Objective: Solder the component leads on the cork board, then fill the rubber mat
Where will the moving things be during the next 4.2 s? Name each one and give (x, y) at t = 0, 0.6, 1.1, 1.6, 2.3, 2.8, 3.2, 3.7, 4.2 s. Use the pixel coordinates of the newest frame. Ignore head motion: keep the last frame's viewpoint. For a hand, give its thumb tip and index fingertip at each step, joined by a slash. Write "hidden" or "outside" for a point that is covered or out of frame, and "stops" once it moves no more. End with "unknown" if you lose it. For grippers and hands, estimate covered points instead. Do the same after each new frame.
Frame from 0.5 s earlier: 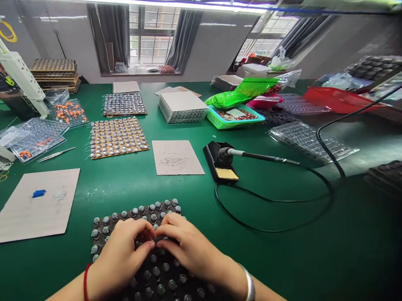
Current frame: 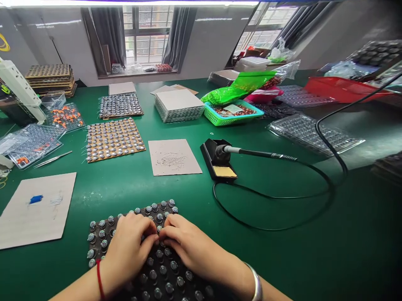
small round silver component: (122, 236) (122, 236) (124, 233) (125, 229) (126, 234) (124, 237) hidden hidden hidden
left hand: (153, 235)/(154, 239) (118, 228)/(120, 233) (123, 234)/(127, 235) (122, 233)/(124, 235) (120, 235)/(123, 239) (121, 234)/(122, 235) (120, 233)/(121, 237) (119, 233)/(122, 235) (118, 235)/(125, 240)
right hand: (167, 239)/(162, 246) (171, 239)/(164, 249) (132, 233)/(130, 236) (137, 228)/(133, 236) (136, 239)/(135, 245) (139, 235)/(134, 246) (135, 227)/(132, 238) (138, 224)/(130, 231) (141, 226)/(132, 233)

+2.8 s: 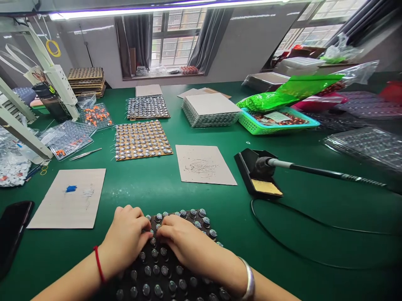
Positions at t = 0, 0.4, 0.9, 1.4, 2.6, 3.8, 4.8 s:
left hand: (148, 232)/(148, 233) (147, 231)/(148, 235) (145, 231)/(148, 233) (146, 233)/(153, 239) (142, 240)/(147, 238) (133, 237)/(135, 239) (141, 260)/(146, 258)
right hand: (167, 237)/(161, 246) (163, 228)/(160, 239) (166, 225)/(158, 231) (169, 227)/(160, 233) (165, 253)/(164, 258) (146, 247)/(144, 252) (159, 248)/(154, 256)

